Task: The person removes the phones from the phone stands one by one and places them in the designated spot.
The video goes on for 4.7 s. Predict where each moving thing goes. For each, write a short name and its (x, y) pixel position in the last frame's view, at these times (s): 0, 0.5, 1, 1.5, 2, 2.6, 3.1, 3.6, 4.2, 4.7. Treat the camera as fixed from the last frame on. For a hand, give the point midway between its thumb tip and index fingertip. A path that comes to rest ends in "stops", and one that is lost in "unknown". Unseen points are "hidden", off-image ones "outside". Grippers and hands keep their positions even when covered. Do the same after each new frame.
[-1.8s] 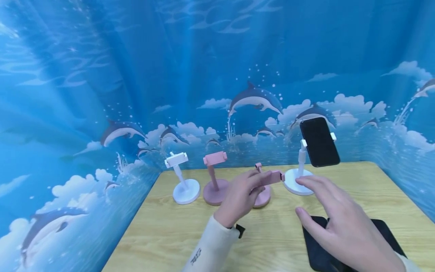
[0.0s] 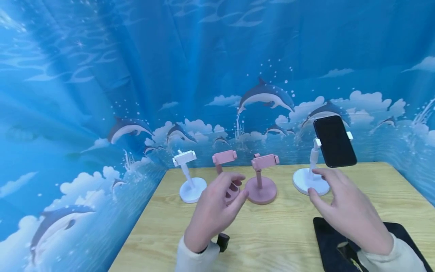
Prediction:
black smartphone: (334, 141) (334, 141) (333, 150) (335, 151) (330, 155) (298, 185) (280, 210) (280, 214) stops
white phone stand: (313, 166) (313, 166) (319, 175) (327, 179) (330, 184) (287, 213) (269, 239) (264, 235) stops
left hand: (247, 186) (252, 190) (252, 192) (255, 195) (257, 197) (266, 201) (264, 217) (261, 212) (263, 213) (266, 206)
right hand: (310, 180) (340, 162) (345, 159) (336, 161) (338, 162) (313, 184) (295, 213) (294, 195) (291, 202) (293, 209)

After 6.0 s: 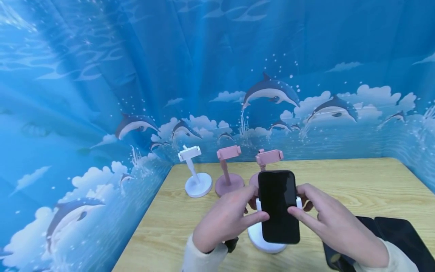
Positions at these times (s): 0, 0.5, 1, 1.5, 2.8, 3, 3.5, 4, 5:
black smartphone: (279, 207) (281, 204) (285, 211) (289, 214) (291, 217) (291, 217) (291, 216) (291, 218) (289, 222)
white phone stand: (264, 225) (263, 224) (266, 225) (270, 228) stops
left hand: (268, 204) (265, 201) (270, 207) (274, 210) (273, 209) (272, 210) (273, 210) (269, 211) (273, 214)
right hand: (287, 201) (291, 180) (269, 185) (271, 174) (266, 189) (267, 190) (272, 190) (270, 190) (272, 195)

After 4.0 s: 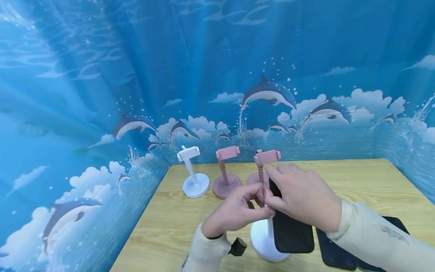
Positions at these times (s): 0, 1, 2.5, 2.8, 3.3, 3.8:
black smartphone: (290, 215) (286, 223) (287, 239) (301, 255) (380, 253) outside
right hand: (270, 189) (273, 193) (269, 203) (295, 212) (384, 206) (426, 213)

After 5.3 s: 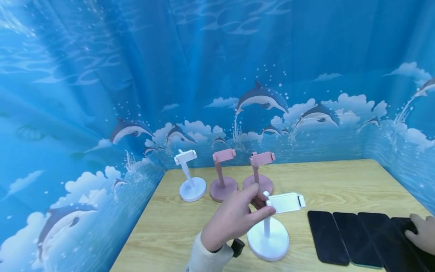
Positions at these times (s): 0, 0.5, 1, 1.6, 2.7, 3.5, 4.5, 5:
white phone stand: (268, 224) (267, 225) (267, 224) (267, 224) (268, 224) (273, 218) (299, 173) (300, 172)
left hand: (272, 207) (272, 207) (271, 207) (270, 207) (271, 206) (285, 191) (298, 148) unknown

